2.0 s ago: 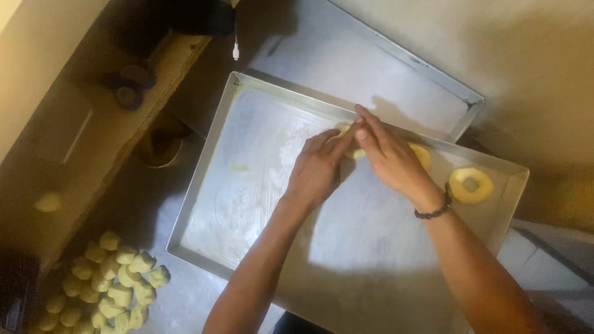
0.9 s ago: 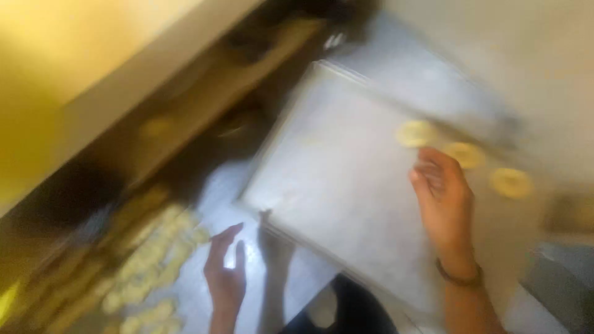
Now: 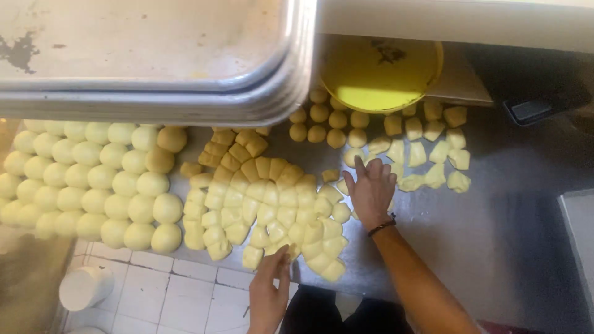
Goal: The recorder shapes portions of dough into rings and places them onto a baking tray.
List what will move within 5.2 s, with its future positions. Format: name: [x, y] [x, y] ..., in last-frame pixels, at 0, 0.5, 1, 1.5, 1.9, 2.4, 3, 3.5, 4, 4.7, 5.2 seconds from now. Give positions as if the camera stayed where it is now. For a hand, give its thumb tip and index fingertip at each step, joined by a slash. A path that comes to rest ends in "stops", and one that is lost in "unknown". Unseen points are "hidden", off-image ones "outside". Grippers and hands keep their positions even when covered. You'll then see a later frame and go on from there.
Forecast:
pale yellow dough portion: [353, 158] [352, 152] [399, 210] [484, 245] [562, 268] [554, 254] outside outside outside outside outside
left hand: [287, 266]/[286, 247] [285, 259]/[282, 236] [388, 234]/[377, 186] [493, 257]/[470, 185] [567, 289]/[587, 210] [567, 258]/[550, 247] [586, 284]/outside outside outside outside outside
right hand: [345, 174]/[356, 157] [350, 150]/[359, 151] [410, 207]/[389, 203] [496, 267]/[479, 248] [565, 270]/[558, 250] [586, 282]/[581, 235] outside outside outside outside outside

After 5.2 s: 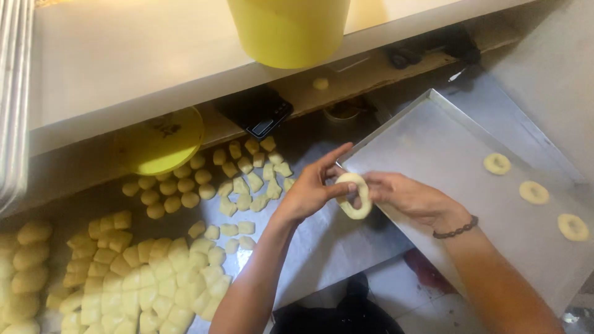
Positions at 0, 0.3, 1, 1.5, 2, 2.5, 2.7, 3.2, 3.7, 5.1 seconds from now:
pale yellow dough portion: [354, 196] [360, 186] [409, 179] [395, 176] [409, 188] [525, 161] [532, 120] [516, 92] [517, 94] hidden
left hand: [354, 195]/[356, 154] [356, 192]/[357, 170] [381, 199]/[391, 156] [377, 170]/[384, 169] [390, 217]/[380, 177] [459, 197]/[469, 152] [468, 161]/[466, 130] [441, 140]/[456, 113] [450, 148]/[473, 123] [256, 290]/[257, 276]
right hand: [367, 196]/[353, 180] [364, 187]/[358, 179] [406, 180]/[401, 157] [407, 179]/[389, 174] [390, 197]/[384, 192] [484, 179]/[466, 177] [494, 143]/[472, 144] [491, 117]/[481, 118] [493, 121]/[483, 117] [254, 230]/[249, 212]

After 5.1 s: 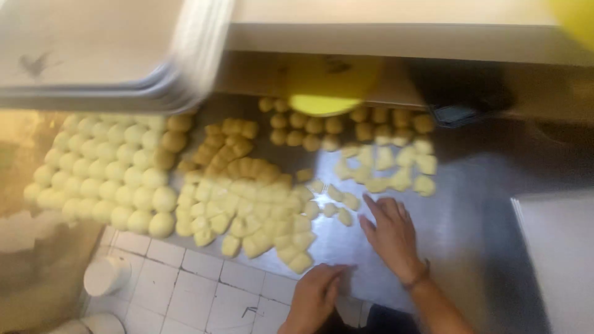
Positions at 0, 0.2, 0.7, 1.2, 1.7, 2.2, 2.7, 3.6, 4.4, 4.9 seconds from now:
pale yellow dough portion: [312, 143] [312, 143] [305, 141] [307, 154] [363, 223] [438, 246] [468, 235] [465, 221] [494, 232] [498, 235]
left hand: [337, 279]/[344, 267] [283, 280]/[287, 266] [247, 274]/[246, 254] [247, 251]/[242, 232] [357, 236]/[362, 180] [418, 250]/[423, 198] [459, 251]/[482, 206] [460, 227]/[471, 189] [470, 237]/[500, 177] [488, 243]/[506, 216]
right hand: [363, 218]/[367, 196] [327, 186]/[333, 163] [300, 157]/[301, 138] [319, 142]/[310, 147] [362, 221]/[352, 221] [444, 260]/[432, 241] [500, 261]/[504, 207] [492, 240]/[500, 185] [523, 241]/[550, 181] [529, 254]/[498, 233]

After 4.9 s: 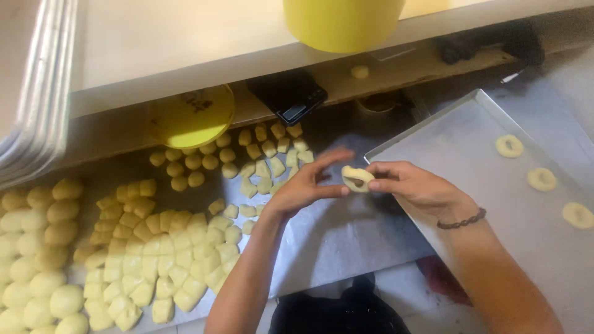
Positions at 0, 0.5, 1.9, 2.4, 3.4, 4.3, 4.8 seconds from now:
pale yellow dough portion: [358, 179] [367, 173] [422, 175] [401, 185] [498, 152] [480, 111] [480, 113]
left hand: [349, 185]/[355, 164] [364, 170]/[369, 167] [415, 182]/[425, 167] [394, 168]/[402, 169] [494, 155]/[498, 119] [466, 125]/[470, 119] [475, 106]/[489, 84]
right hand: [373, 180]/[356, 177] [383, 168]/[375, 151] [436, 170]/[437, 131] [420, 192]/[399, 184] [535, 134]/[502, 131] [509, 95]/[501, 91] [504, 117]/[515, 103]

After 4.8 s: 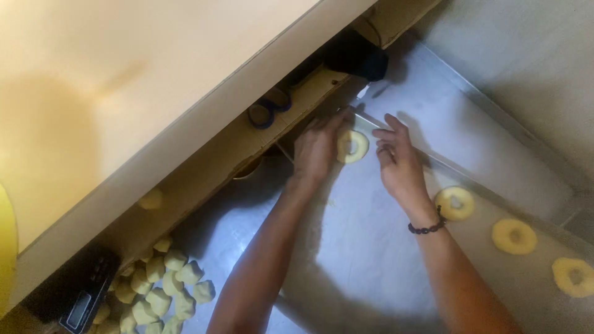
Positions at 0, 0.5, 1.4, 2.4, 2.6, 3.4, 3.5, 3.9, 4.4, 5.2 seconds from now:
left hand: [342, 137]/[344, 106] [306, 162]/[301, 139] outside outside outside outside outside outside outside outside
right hand: [380, 142]/[388, 115] [366, 150]/[368, 105] outside outside outside outside outside outside outside outside

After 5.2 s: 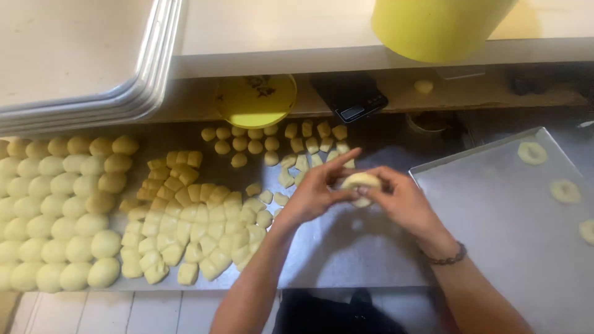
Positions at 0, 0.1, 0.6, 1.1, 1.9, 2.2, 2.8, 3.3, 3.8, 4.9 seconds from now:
pale yellow dough portion: [361, 188] [361, 185] [362, 183] [380, 182] [390, 184] [410, 188] [420, 181] [435, 193] [486, 198] [459, 206]
left hand: [353, 199]/[351, 149] [350, 196]/[352, 151] [354, 183]/[356, 171] [375, 195]/[381, 178] [391, 183]/[396, 175] [394, 191]/[403, 154] [405, 179]/[413, 166] [432, 188]/[440, 181] [459, 210]/[480, 162] [453, 172]/[459, 184]
right hand: [361, 193]/[357, 181] [371, 183]/[369, 165] [372, 195]/[360, 184] [395, 183]/[394, 153] [412, 185]/[415, 148] [429, 184]/[408, 181] [462, 180]/[425, 177] [457, 193]/[458, 160] [492, 202]/[485, 191] [497, 227]/[460, 213]

